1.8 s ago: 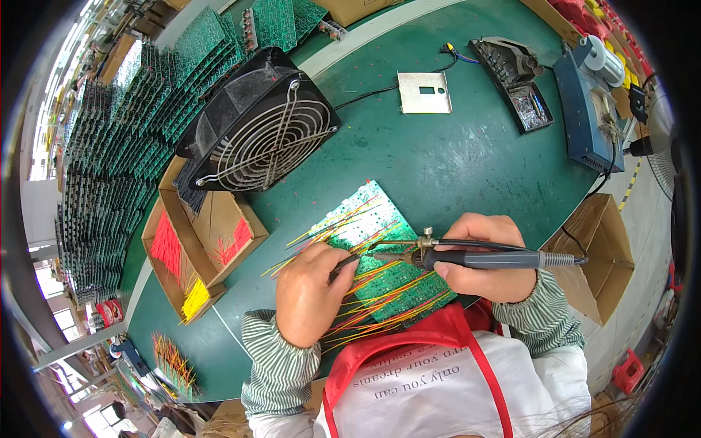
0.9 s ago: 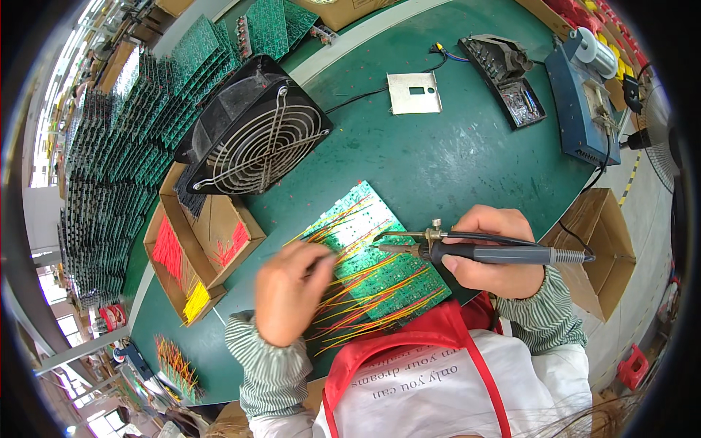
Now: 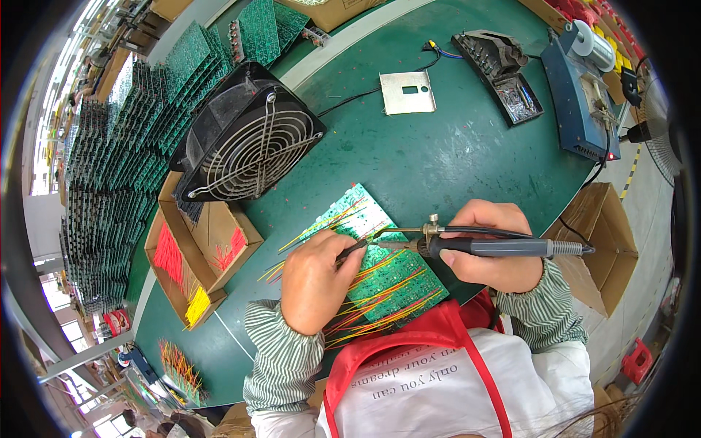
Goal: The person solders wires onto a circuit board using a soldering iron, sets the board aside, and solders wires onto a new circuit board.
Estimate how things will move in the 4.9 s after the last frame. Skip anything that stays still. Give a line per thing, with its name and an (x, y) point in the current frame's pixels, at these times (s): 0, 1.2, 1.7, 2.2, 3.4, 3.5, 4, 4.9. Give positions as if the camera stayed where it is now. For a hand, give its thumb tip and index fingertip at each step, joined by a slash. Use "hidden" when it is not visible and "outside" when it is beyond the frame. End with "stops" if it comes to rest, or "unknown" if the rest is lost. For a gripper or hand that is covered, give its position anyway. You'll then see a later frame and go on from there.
grey soldering iron with solder feeder: (490, 247) (510, 240) (493, 286) (467, 294) (483, 284) (483, 284) (500, 282) (508, 274)
bunch of black wires: (349, 252) (362, 239) (317, 297) (332, 299) (348, 288) (348, 289) (293, 285) (363, 276)
left hand: (360, 252)/(352, 248) (373, 239)/(363, 235) (322, 287)/(317, 281) (345, 299)/(336, 294) (359, 287)/(351, 280) (359, 286)/(351, 280) (312, 280)/(306, 274) (374, 274)/(366, 269)
right hand: (446, 256)/(454, 240) (469, 246)/(477, 230) (455, 296)/(461, 277) (428, 306)/(434, 290) (447, 295)/(453, 277) (446, 295)/(453, 278) (459, 293)/(468, 275) (470, 283)/(477, 266)

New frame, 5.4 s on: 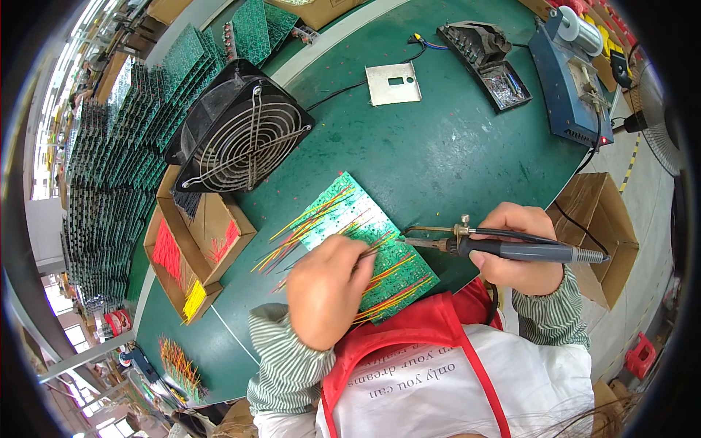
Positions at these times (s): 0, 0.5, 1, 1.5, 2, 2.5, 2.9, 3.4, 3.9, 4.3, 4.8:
grey soldering iron with solder feeder: (514, 251) (512, 249) (517, 268) (474, 298) (473, 297) (492, 292) (487, 289) (500, 286) (515, 282) (509, 279) (524, 277)
bunch of black wires: (361, 257) (369, 252) (311, 273) (339, 307) (340, 305) (345, 307) (353, 299) (344, 301) (371, 289) (372, 287) (384, 277)
left hand: (364, 255)/(357, 250) (381, 250)/(372, 246) (329, 269)/(322, 265) (353, 304)/(345, 301) (353, 305)/(346, 301) (352, 299)/(347, 295) (365, 295)/(359, 290) (348, 295)/(344, 289) (380, 288)/(375, 282) (382, 285)/(377, 281) (355, 279)/(352, 274)
right hand: (475, 257)/(483, 241) (472, 256)/(479, 240) (478, 278)/(486, 260) (437, 312)/(440, 296) (436, 308)/(441, 294) (454, 303)/(462, 289) (453, 301)/(459, 286) (462, 298)/(468, 282) (476, 291)/(484, 276) (472, 289)/(479, 275) (486, 286)/(494, 269)

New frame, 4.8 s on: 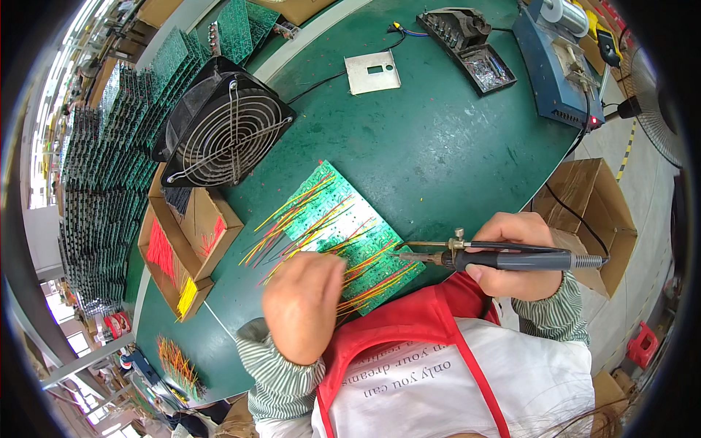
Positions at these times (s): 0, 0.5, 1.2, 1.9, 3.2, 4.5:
grey soldering iron with solder feeder: (513, 261) (521, 254) (524, 252) (488, 236) (482, 228) (499, 254)
bunch of black wires: (368, 266) (381, 255) (382, 255) hidden hidden hidden
left hand: (338, 268)/(335, 263) (382, 261)/(378, 257) (382, 261)/(378, 258) (192, 245)/(190, 240) (184, 189)/(182, 188) (226, 307)/(223, 308)
right hand: (473, 271)/(480, 254) (479, 264)/(488, 246) (480, 262)/(489, 243) (443, 238)/(451, 219) (436, 232)/(445, 211) (454, 257)/(461, 236)

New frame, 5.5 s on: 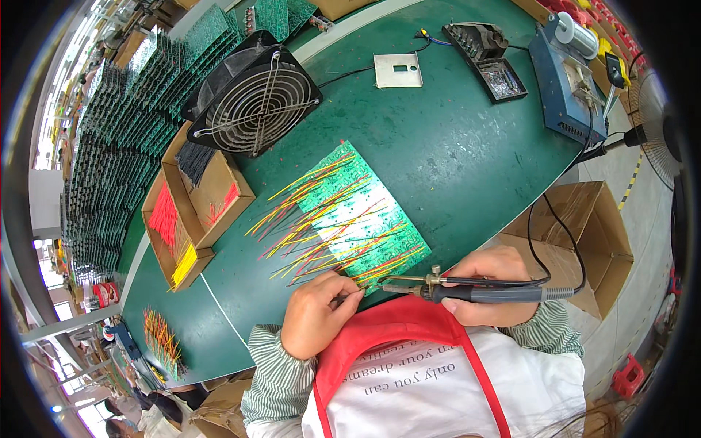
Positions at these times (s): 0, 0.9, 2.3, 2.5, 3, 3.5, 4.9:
grey soldering iron with solder feeder: (487, 293) (480, 292) (502, 287) (501, 285) (496, 284) (506, 282) (523, 273)
small bunch of black wires: (343, 298) (341, 298) (359, 289) (361, 288) (361, 287) (360, 287) (377, 277)
left hand: (357, 297)/(351, 293) (358, 295)/(353, 293) (368, 287)/(364, 283) (372, 286)/(367, 282) (371, 285)/(366, 283) (370, 286)/(365, 282) (389, 274)/(383, 273)
right hand: (448, 304)/(456, 288) (443, 305)/(450, 289) (463, 294)/(471, 278) (462, 294)/(471, 279) (459, 295)/(465, 280) (468, 290)/(476, 275) (484, 281)/(492, 264)

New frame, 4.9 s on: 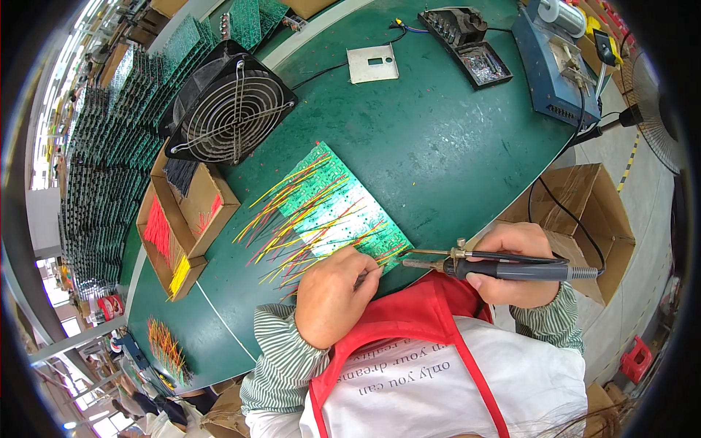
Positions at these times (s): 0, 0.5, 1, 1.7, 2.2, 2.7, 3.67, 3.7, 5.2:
grey soldering iron with solder feeder: (514, 269) (526, 265) (521, 262) (532, 259) (522, 239) (497, 215) (476, 198) (477, 199) (393, 200)
bunch of red wires: hidden hidden hidden hidden hidden (215, 213) (214, 200) (214, 198) (368, 259)
left hand: (376, 273)/(370, 272) (390, 265)/(386, 261) (392, 262)/(387, 260) (393, 262)/(388, 260) (324, 305)/(322, 299) (205, 206)/(203, 204) (216, 188)/(218, 186) (214, 186)/(216, 185) (368, 268)/(373, 256)
right hand: (472, 279)/(481, 261) (487, 270)/(494, 254) (483, 270)/(489, 254) (491, 264)/(500, 249) (478, 243)/(486, 227) (457, 221)/(464, 205) (438, 205)/(445, 188) (438, 205)/(446, 188) (346, 209)/(351, 181)

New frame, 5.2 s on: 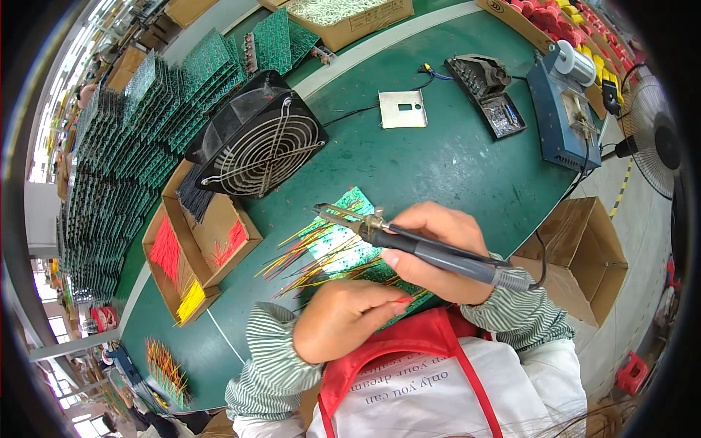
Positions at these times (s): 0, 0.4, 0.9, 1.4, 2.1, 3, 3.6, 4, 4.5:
grey soldering iron with solder feeder: (433, 253) (423, 264) (441, 245) (420, 242) (445, 232) (454, 227) (458, 221) (466, 218) (482, 213)
bunch of red wires: (396, 300) (360, 283) (306, 254) (302, 258) (304, 255) (298, 239) (332, 233) (332, 233) (349, 219)
left hand: (400, 309)/(404, 298) (364, 286)/(362, 278) (310, 256)/(306, 254) (312, 257)/(308, 255) (309, 248)/(305, 244) (311, 237)/(306, 236) (343, 231)/(335, 228) (342, 231)/(335, 228) (356, 220)/(349, 216)
right hand: (390, 260)/(395, 234) (390, 269)/(395, 241) (398, 256)/(404, 237) (382, 254)/(385, 237) (403, 241)/(411, 228) (412, 235)/(419, 222) (417, 229)/(424, 217) (425, 227)/(431, 212) (441, 220)/(446, 206)

